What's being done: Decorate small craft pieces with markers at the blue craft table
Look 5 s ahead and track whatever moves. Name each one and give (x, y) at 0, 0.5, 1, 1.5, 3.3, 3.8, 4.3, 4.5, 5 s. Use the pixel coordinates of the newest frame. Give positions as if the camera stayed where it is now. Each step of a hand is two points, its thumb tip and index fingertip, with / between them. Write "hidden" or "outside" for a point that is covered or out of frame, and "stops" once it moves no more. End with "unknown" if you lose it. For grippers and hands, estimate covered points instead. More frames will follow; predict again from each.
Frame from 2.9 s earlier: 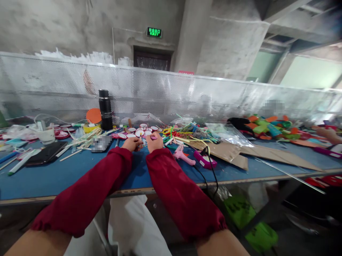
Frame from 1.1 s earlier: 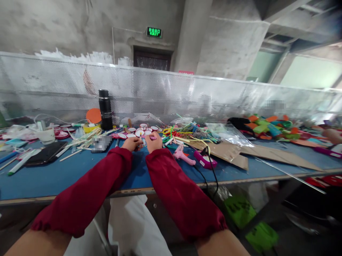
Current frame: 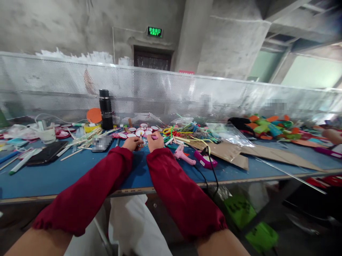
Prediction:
pink marker: (154, 137) (153, 138) (154, 137) (153, 137) (108, 131) (106, 133) (137, 131) (155, 130) (161, 137)
right hand: (149, 135)/(150, 138) (149, 135)/(149, 138) (149, 135)/(149, 138) (149, 135)/(149, 138) (112, 136)/(106, 133) (109, 136)/(105, 134) unknown

